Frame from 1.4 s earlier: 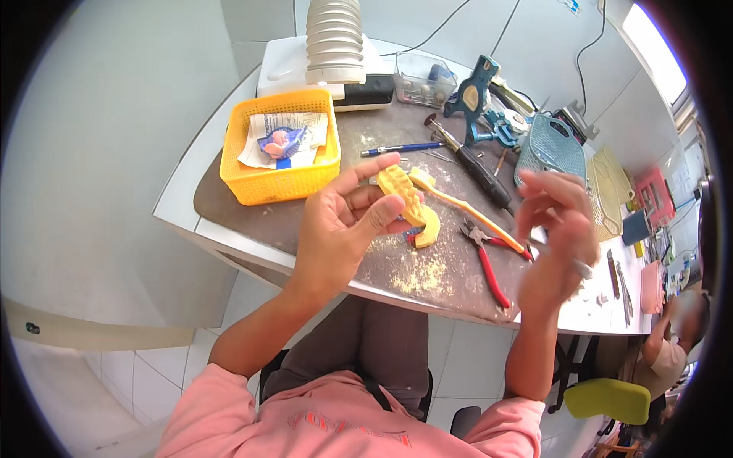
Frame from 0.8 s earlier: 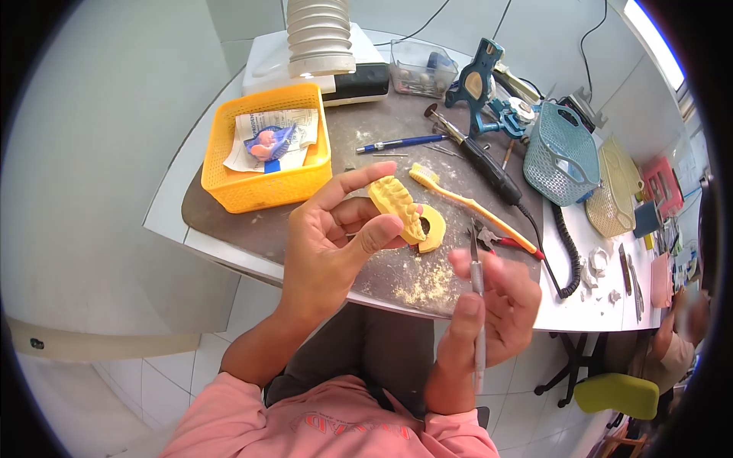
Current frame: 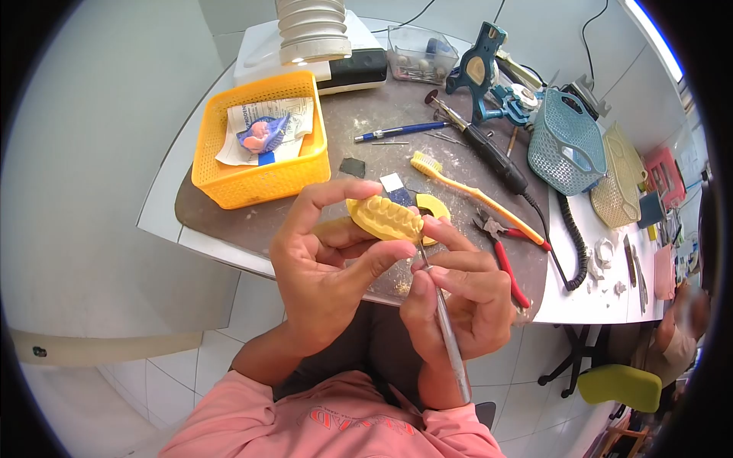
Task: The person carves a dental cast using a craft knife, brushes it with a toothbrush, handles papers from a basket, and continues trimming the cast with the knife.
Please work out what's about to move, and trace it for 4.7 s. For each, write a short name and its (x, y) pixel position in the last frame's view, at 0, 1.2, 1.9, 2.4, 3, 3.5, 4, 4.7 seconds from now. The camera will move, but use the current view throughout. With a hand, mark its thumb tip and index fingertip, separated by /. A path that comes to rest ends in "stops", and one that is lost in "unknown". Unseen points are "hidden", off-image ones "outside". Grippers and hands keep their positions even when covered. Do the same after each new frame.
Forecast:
large yellow horseshoe dental cast: (386, 218) (383, 228) (386, 228) (390, 223) (392, 204) (393, 203) (391, 197) (228, 252)
silver craft knife: (446, 323) (452, 322) (449, 327) (461, 319) (518, 223) (569, 291) (531, 240) (387, 344)
yellow-orange toothbrush: (479, 196) (479, 196) (479, 196) (479, 196) (473, 184) (509, 234) (480, 191) (478, 196)
left hand: (408, 247)/(366, 183) (408, 255)/(376, 200) (406, 255)/(370, 197) (408, 253)/(371, 190) (400, 230)/(378, 166) (409, 238)/(383, 169) (410, 236)/(370, 149) (239, 271)/(192, 202)
right hand: (409, 264)/(437, 269) (420, 270)/(441, 269) (407, 269)/(433, 275) (432, 275)/(455, 264) (503, 199)/(502, 188) (535, 248)/(529, 224) (517, 201)/(519, 185) (366, 326)/(369, 314)

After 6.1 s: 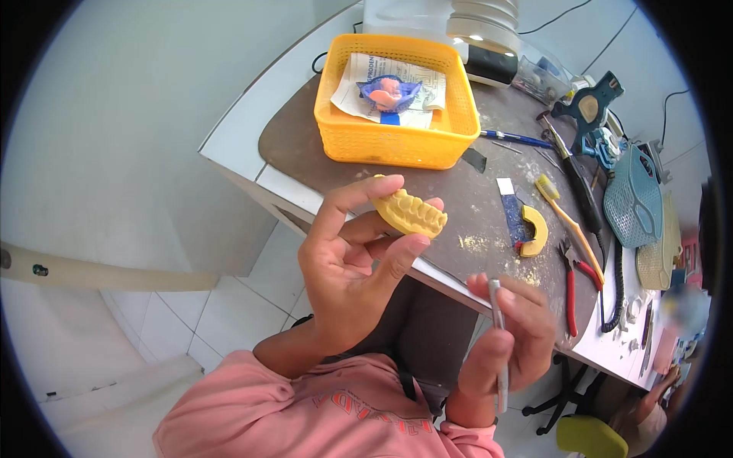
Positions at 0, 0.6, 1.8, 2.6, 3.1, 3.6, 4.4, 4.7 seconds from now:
large yellow horseshoe dental cast: (409, 213) (431, 232) (447, 245) (460, 269) (465, 272) (462, 246) (451, 240) (449, 242)
silver craft knife: (500, 340) (478, 323) (511, 332) (523, 342) (519, 344) (527, 343) (501, 327) (504, 325)
left hand: (421, 238)/(391, 176) (438, 258)/(410, 200) (455, 273)/(439, 217) (445, 258)/(461, 231) (445, 263)/(478, 227) (456, 260)/(454, 208) (450, 260)/(440, 204) (450, 261)/(439, 206)
right hand: (484, 312)/(500, 295) (438, 275)/(470, 285) (473, 289)/(490, 288) (480, 303)/(504, 298) (480, 304)/(501, 305) (489, 301)/(516, 298) (464, 279)/(491, 277) (463, 273)/(492, 273)

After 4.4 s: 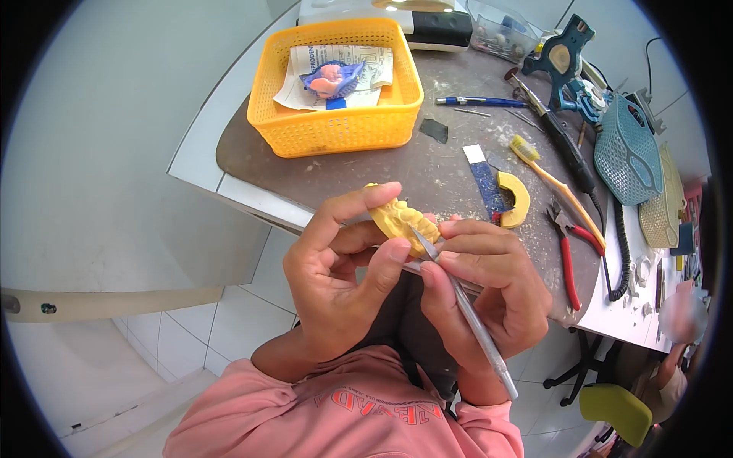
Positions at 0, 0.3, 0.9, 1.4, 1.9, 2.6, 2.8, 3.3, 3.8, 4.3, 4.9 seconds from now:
large yellow horseshoe dental cast: (402, 222) (402, 224) (408, 229) (413, 228) (479, 173) (462, 180) (465, 178) (463, 164) (288, 184) (301, 192) (343, 219)
silver craft knife: (470, 315) (472, 313) (478, 323) (576, 321) (580, 225) (612, 235) (593, 268) (611, 240) (434, 320) (430, 328) (502, 344)
yellow-orange toothbrush: (562, 189) (562, 189) (562, 189) (562, 189) (558, 179) (569, 177) (533, 209) (565, 192) stops
left hand: (403, 244)/(385, 184) (405, 245)/(385, 187) (414, 254)/(392, 195) (419, 249)/(397, 193) (475, 194)/(474, 136) (463, 205)/(467, 139) (471, 208)/(473, 139) (458, 215)/(432, 103) (322, 214)/(244, 141) (340, 227)/(244, 150) (380, 256)/(294, 167)
right hand: (422, 264)/(449, 259) (419, 257)/(448, 254) (429, 258)/(461, 266) (537, 254)/(566, 241) (571, 190)/(575, 182) (582, 201)/(575, 181) (553, 224)/(548, 202) (593, 194)/(598, 175) (403, 283)/(429, 273) (414, 298)/(426, 300) (477, 306)/(501, 275)

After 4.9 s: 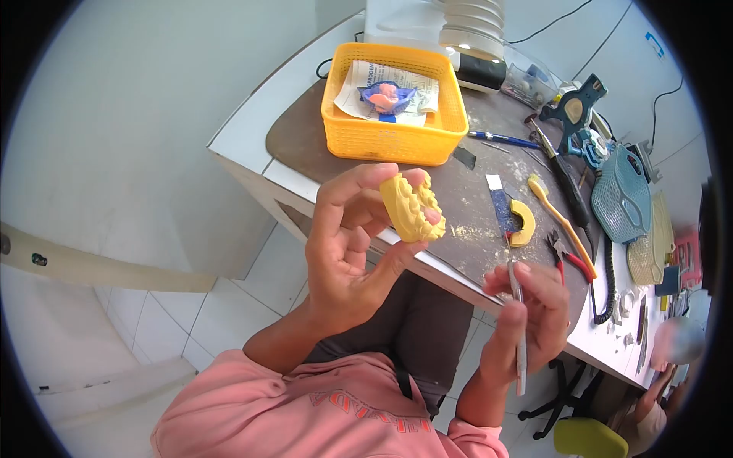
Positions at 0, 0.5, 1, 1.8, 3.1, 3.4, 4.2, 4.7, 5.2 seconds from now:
large yellow horseshoe dental cast: (408, 211) (427, 234) (431, 237) (431, 240) (431, 240) (429, 241) (506, 205) (557, 142) (531, 173)
small yellow partial dental cast: (526, 222) (526, 222) (526, 222) (526, 222) (526, 222) (526, 222) (526, 222) (529, 223) (563, 200)
silver craft knife: (519, 324) (561, 299) (535, 300) (533, 299) (567, 302) (591, 323) (552, 172) (569, 173) (569, 173)
left hand: (428, 246)/(378, 160) (405, 229)/(448, 189) (416, 233)/(446, 190) (417, 231)/(453, 194) (416, 232)/(451, 193) (410, 237)/(449, 192) (502, 227)/(517, 167) (536, 149)/(552, 127) (510, 161)/(520, 148)
right hand: (500, 293)/(519, 270) (521, 278)/(554, 264) (495, 272)/(515, 253) (491, 274)/(506, 264) (527, 292)/(558, 280) (579, 295)/(595, 279) (565, 203)/(565, 182) (530, 248)/(542, 206) (558, 226)/(571, 182)

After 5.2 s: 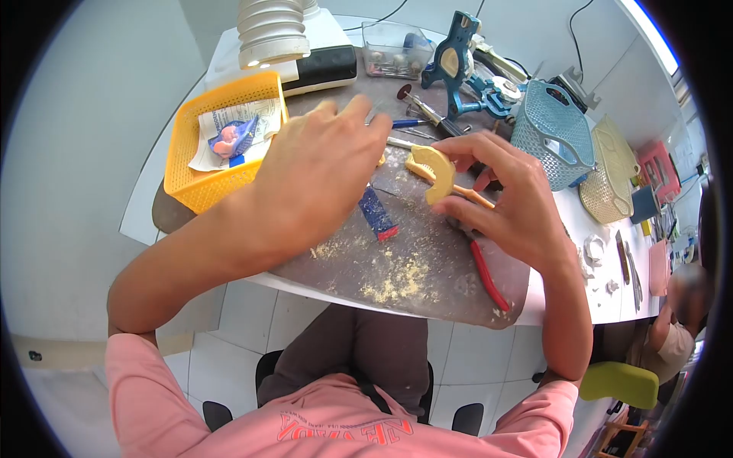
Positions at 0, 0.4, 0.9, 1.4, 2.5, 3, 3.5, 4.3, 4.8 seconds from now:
large yellow horseshoe dental cast: (380, 159) (348, 139) stops
small yellow partial dental cast: (440, 173) (448, 163) (425, 110) (441, 119) (423, 101) (435, 99) (463, 142) (447, 127) (410, 94)
yellow-orange toothbrush: (470, 195) (470, 195) (467, 187) (493, 143) (519, 105) (469, 147) (501, 121) (493, 128) (490, 157)
left hand: (357, 155)/(370, 134) (451, 126)/(443, 128) (420, 110)/(429, 98) (432, 122)/(438, 104) (417, 107)/(422, 86) (424, 115)/(432, 91) (453, 156)/(465, 112) (438, 132)/(433, 102) (401, 87)/(409, 74)
right hand: (444, 205)/(442, 148) (444, 194)/(447, 134) (481, 192)/(484, 186) (513, 154)/(502, 145) (527, 125)/(520, 113) (488, 157)/(474, 143) (484, 146)/(471, 136) (468, 160)/(466, 134) (509, 169)/(495, 152)

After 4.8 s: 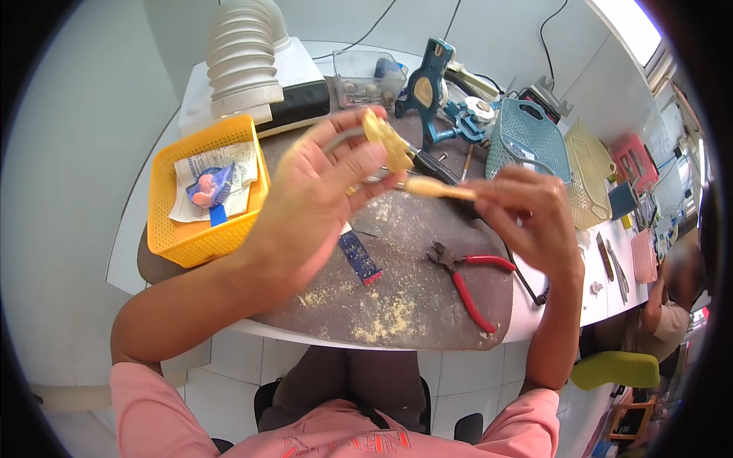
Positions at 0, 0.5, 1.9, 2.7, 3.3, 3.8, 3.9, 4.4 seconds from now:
small yellow partial dental cast: (387, 142) (398, 156) (405, 192) (416, 208) (428, 202) (436, 199) (438, 198) (439, 208)
silver craft knife: (372, 179) (372, 179) (485, 214) (482, 205) (496, 201) (504, 191) (505, 191) (500, 196)
yellow-orange toothbrush: (467, 194) (434, 152) (449, 159) stops
left hand: (378, 139)/(384, 117) (387, 145)/(390, 117) (389, 167)/(422, 171) (402, 176)/(435, 187) (412, 186)/(434, 187) (421, 194)/(434, 185) (425, 200)/(435, 186) (436, 229)/(438, 189)
right hand: (486, 202)/(472, 187) (446, 189)/(440, 178) (474, 229)/(492, 212) (448, 220)/(454, 190) (462, 219)/(470, 192) (468, 209)/(477, 181) (467, 208)/(479, 178) (458, 217)/(471, 181)

